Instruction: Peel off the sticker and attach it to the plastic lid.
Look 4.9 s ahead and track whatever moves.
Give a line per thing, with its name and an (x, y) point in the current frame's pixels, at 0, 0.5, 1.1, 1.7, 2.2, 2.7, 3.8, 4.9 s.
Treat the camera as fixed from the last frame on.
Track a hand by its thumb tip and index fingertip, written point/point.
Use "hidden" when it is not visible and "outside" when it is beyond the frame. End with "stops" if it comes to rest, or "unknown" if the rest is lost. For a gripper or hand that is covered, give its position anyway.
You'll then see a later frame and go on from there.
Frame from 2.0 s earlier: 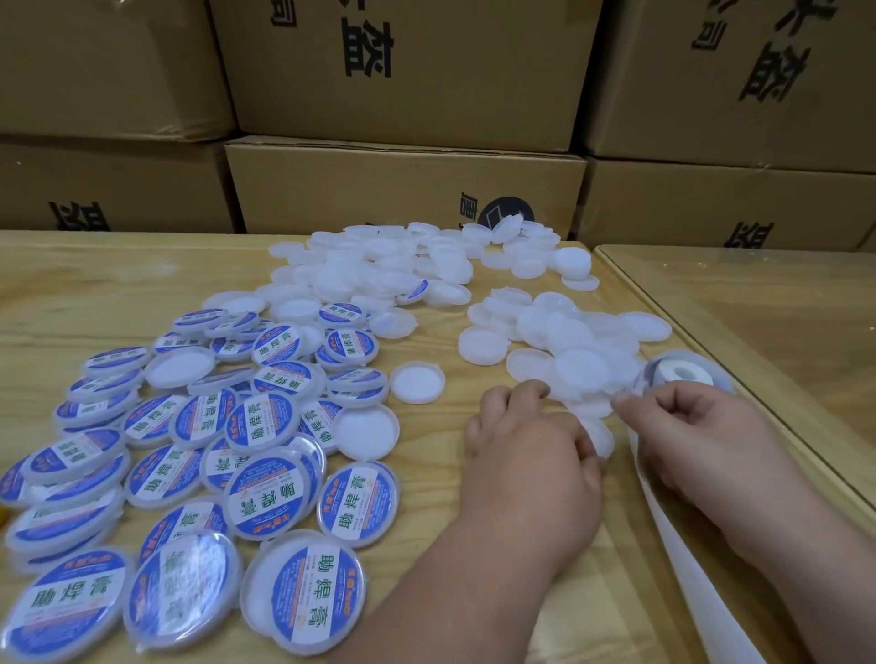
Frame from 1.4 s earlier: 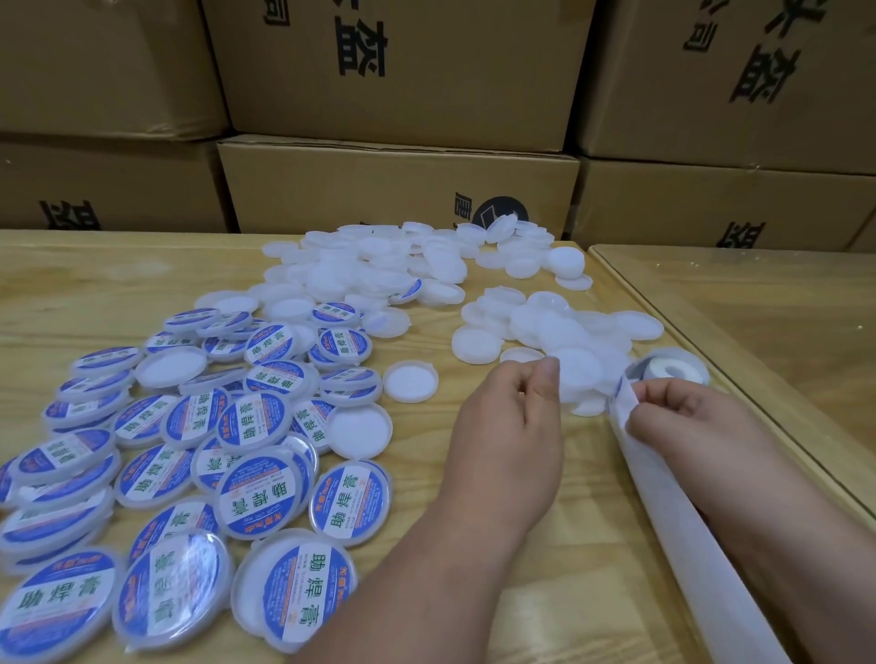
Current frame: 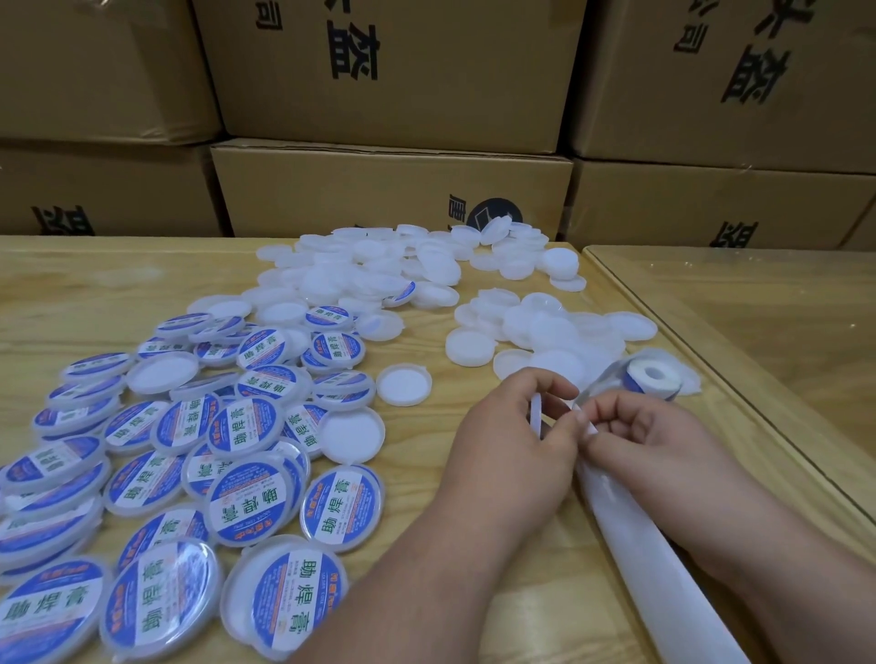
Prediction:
sticker roll with white backing strip: (619, 513) (614, 489) (628, 500) (618, 570) (601, 554) (597, 543) (569, 508) (566, 503)
translucent plastic lid: (535, 413) (516, 403) (490, 389) (492, 411) (479, 383) (492, 383) (476, 389) (496, 390)
round blue sticker: hidden (555, 403) (554, 373) (512, 367) (528, 357) (543, 360) (512, 381) (503, 392)
left hand: (584, 409)/(579, 394) (542, 393)/(561, 383) (527, 381)/(548, 379) (483, 350)/(509, 357) (519, 370)/(528, 362) (531, 368)/(534, 349) (457, 366)/(490, 351) (484, 378)/(508, 354)
right hand: (566, 432)/(553, 431) (599, 437)/(575, 407) (600, 399)/(604, 374) (579, 376)/(588, 363) (552, 378)/(568, 363) (559, 372)/(577, 354) (538, 379)/(553, 356) (525, 381)/(558, 340)

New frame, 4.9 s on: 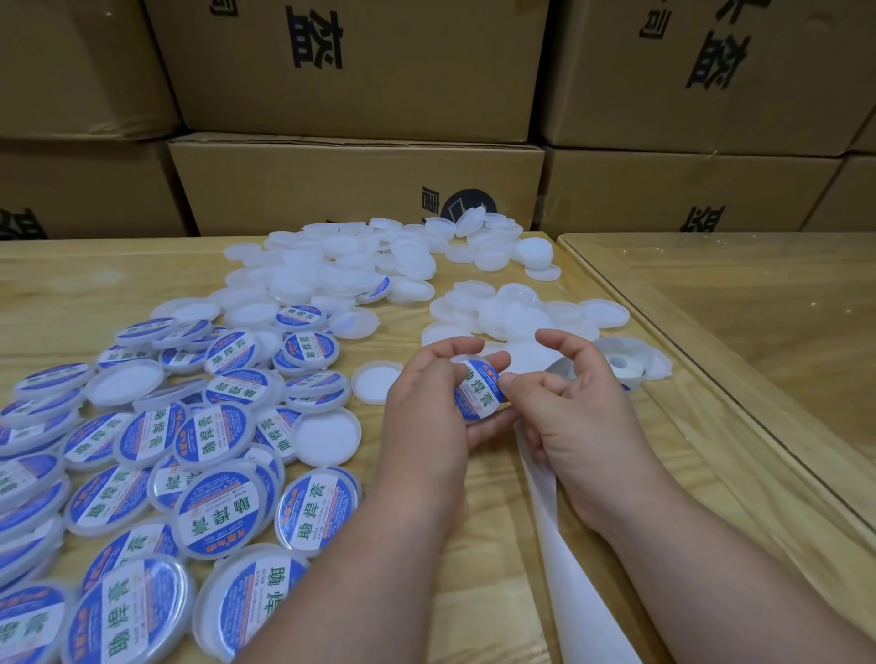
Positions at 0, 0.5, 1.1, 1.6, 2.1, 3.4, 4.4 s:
sticker roll with white backing strip: (543, 493) (542, 493) (539, 504) (551, 489) (550, 485) (601, 553) (614, 567)
translucent plastic lid: (469, 386) (456, 377) (453, 371) (445, 369) (402, 351) (283, 372) (283, 372)
round blue sticker: (476, 387) (463, 376) (455, 369) (446, 368) (402, 351) (283, 371) (283, 371)
left hand: (459, 374)/(481, 348) (466, 380)/(467, 341) (477, 371)/(462, 334) (406, 316)/(445, 328) (439, 339)/(449, 343) (552, 386)/(534, 308) (533, 443)/(527, 380)
right hand: (499, 375)/(531, 332) (498, 383)/(518, 341) (529, 399)/(499, 362) (573, 388)/(547, 365) (574, 389)/(550, 363) (567, 360)/(550, 395) (564, 367)/(578, 416)

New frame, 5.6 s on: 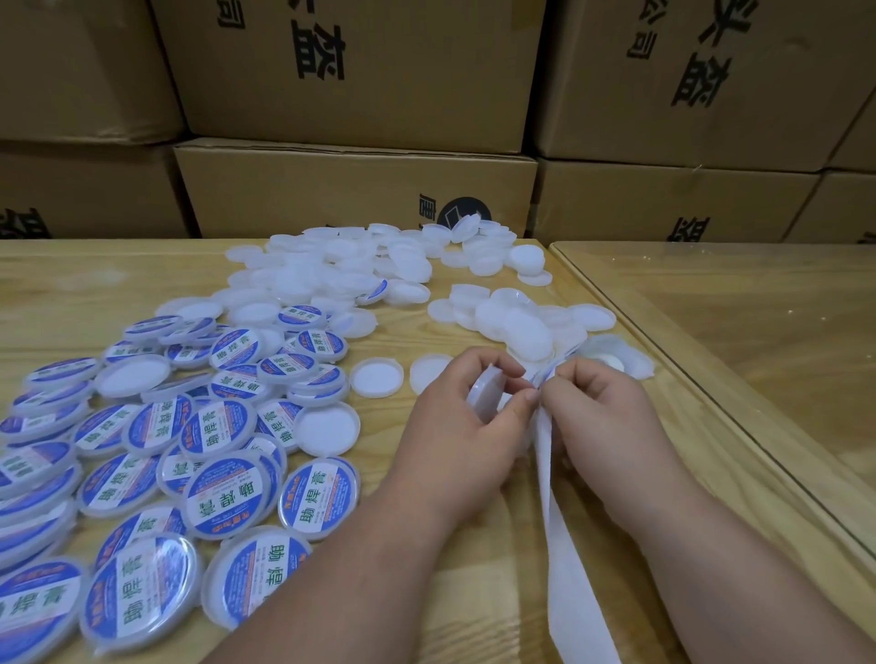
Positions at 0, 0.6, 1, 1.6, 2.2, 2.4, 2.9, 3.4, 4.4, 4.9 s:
sticker roll with white backing strip: (552, 507) (544, 496) (552, 503) (564, 501) (577, 484) (560, 477) (555, 478) (554, 478) (544, 482) (543, 483)
translucent plastic lid: (485, 392) (484, 391) (482, 390) (482, 390) (440, 371) (443, 371) (447, 372) (445, 371) (471, 374) (482, 382)
round blue sticker: hidden hidden hidden (526, 389) (500, 374) (502, 372) (507, 381) (508, 377) (490, 387) (492, 388)
left hand: (531, 390)/(523, 375) (522, 387)/(525, 370) (521, 382)/(522, 368) (517, 391)/(520, 373) (466, 381)/(483, 345) (470, 378)/(487, 349) (472, 383)/(493, 352) (473, 377)/(497, 356) (464, 379)/(497, 341) (474, 389)/(516, 352)
right hand: (544, 397)/(557, 415) (530, 402)/(546, 423) (515, 411)/(515, 412) (518, 406)/(513, 380) (570, 392)/(551, 362) (548, 386)/(543, 351) (532, 383)/(532, 353) (529, 380)/(529, 351) (518, 382)/(530, 368) (516, 380)/(531, 371)

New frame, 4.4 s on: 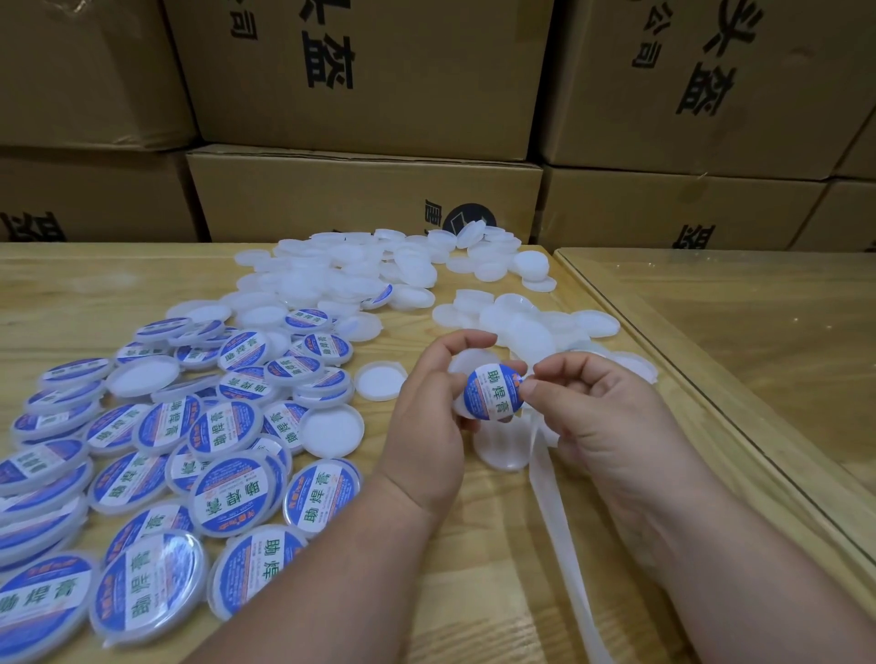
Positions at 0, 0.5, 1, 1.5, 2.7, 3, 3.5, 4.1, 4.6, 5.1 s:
sticker roll with white backing strip: (545, 486) (544, 486) (546, 488) (548, 486) (555, 485) (554, 485) (558, 489) (574, 486) (580, 486) (584, 488)
translucent plastic lid: (474, 378) (484, 386) (482, 385) (472, 376) (406, 348) (328, 362) (295, 409) stops
round blue sticker: (493, 392) (494, 392) (490, 387) (475, 376) (407, 348) (328, 360) (295, 407) stops
translucent plastic lid: hidden hidden hidden hidden hidden (443, 381) hidden hidden (483, 389) (465, 375)
left hand: (467, 383)/(500, 346) (477, 393)/(518, 357) (487, 398)/(520, 353) (498, 378)/(491, 326) (452, 336)/(462, 340) (351, 333)/(391, 333) (484, 394)/(504, 361) (477, 407)/(475, 350) (483, 394)/(487, 348) (482, 359)/(488, 323)
right hand: (520, 386)/(532, 373) (518, 384)/(533, 376) (518, 381)/(537, 372) (549, 379)/(536, 366) (585, 379)/(570, 362) (590, 381)/(576, 361) (587, 384)/(571, 367) (544, 366)/(583, 415) (564, 405)/(564, 414) (569, 405)/(558, 408)

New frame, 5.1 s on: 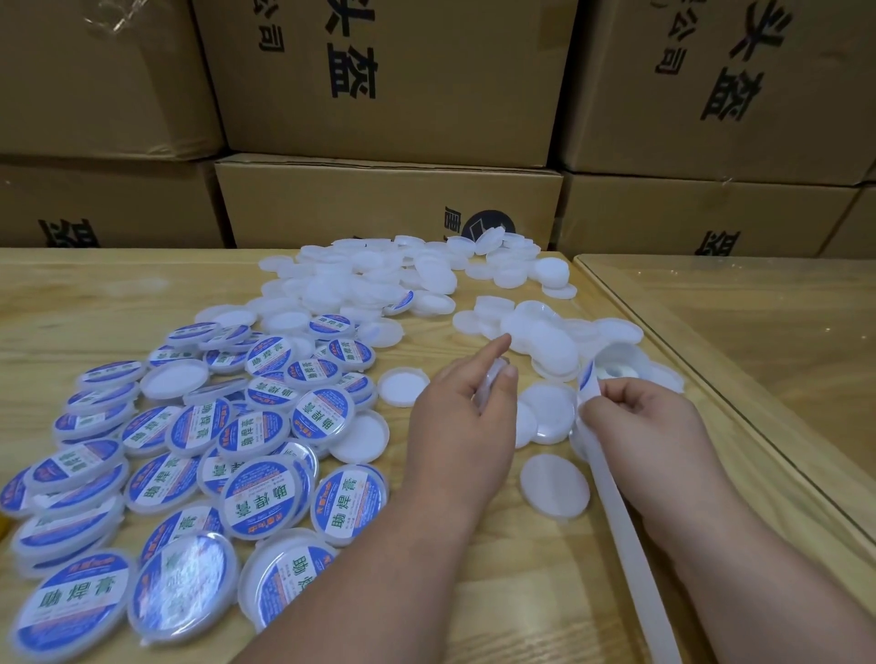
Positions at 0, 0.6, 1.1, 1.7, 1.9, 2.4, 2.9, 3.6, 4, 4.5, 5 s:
sticker roll with white backing strip: (610, 500) (594, 496) (573, 498) (581, 484) (586, 485) (578, 503) (572, 503) (576, 502) (562, 514) (561, 514) (564, 505)
translucent plastic lid: (490, 383) (516, 403) (519, 406) (474, 382) (476, 382) (472, 384) (477, 386) (504, 390) stops
round blue sticker: hidden hidden hidden (516, 378) (528, 374) (538, 380) (544, 382) (526, 394) (519, 397) (521, 395) (516, 390)
left hand: (507, 367)/(514, 331) (556, 401)/(551, 393) (557, 401)/(560, 391) (493, 373)/(513, 367) (496, 371)/(514, 353) (504, 373)/(525, 373) (511, 364)/(531, 366) (487, 353)/(533, 353) (497, 394)/(533, 365) (521, 358)/(538, 367) (518, 357)/(529, 355)
right hand: (594, 415)/(583, 417) (566, 415)/(562, 422) (548, 414)/(538, 416) (583, 428)/(546, 386) (583, 407)/(569, 370) (558, 400)/(557, 369) (558, 388)/(570, 382) (549, 388)/(569, 375) (542, 392)/(566, 382) (540, 393)/(555, 385) (551, 383)/(568, 381)

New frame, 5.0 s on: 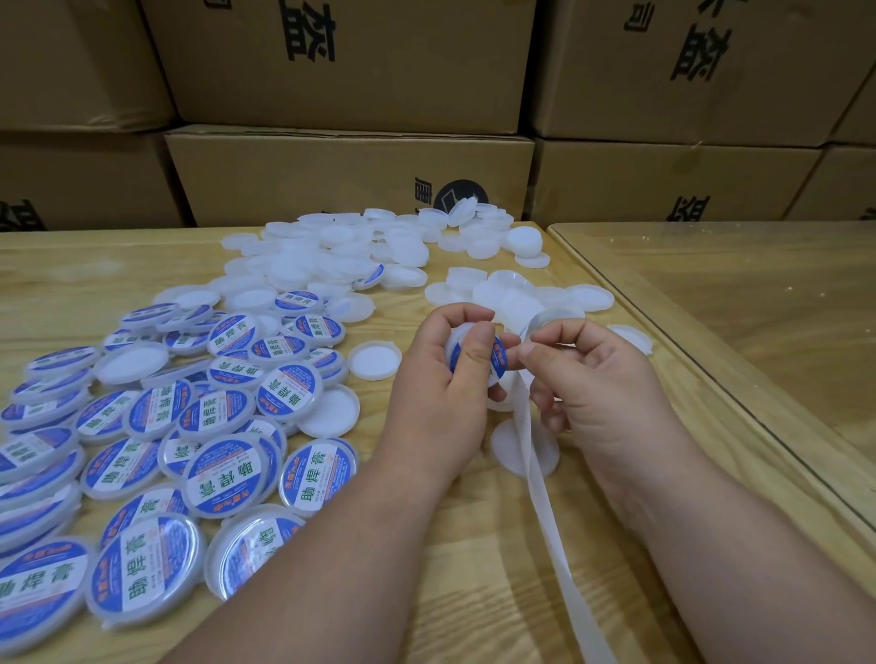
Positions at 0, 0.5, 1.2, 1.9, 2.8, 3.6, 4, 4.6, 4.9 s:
sticker roll with white backing strip: (532, 465) (543, 464) (533, 448) (534, 432) (530, 419) (545, 439) (556, 440) (553, 454) (537, 461)
translucent plastic lid: (472, 352) (480, 351) (461, 344) (395, 327) (295, 380) stops
round blue sticker: (482, 355) (483, 351) (461, 344) (395, 327) (295, 378) stops
translucent plastic lid: hidden hidden hidden (453, 399) (453, 399) hidden hidden (456, 352) (466, 357)
left hand: (484, 322)/(495, 319) (479, 375)/(495, 320) (472, 313)/(479, 307) (420, 310)/(392, 287) (321, 307)/(349, 296) (506, 405)/(491, 350) (477, 352)/(493, 329) (507, 340)/(496, 319) (516, 350)/(504, 324)
right hand: (518, 347)/(535, 343) (545, 340)/(542, 341) (576, 346)/(566, 326) (568, 350)/(556, 330) (566, 357)/(555, 338) (526, 361)/(541, 393) (549, 377)/(548, 388) (532, 382)/(505, 357) (520, 383)/(492, 363)

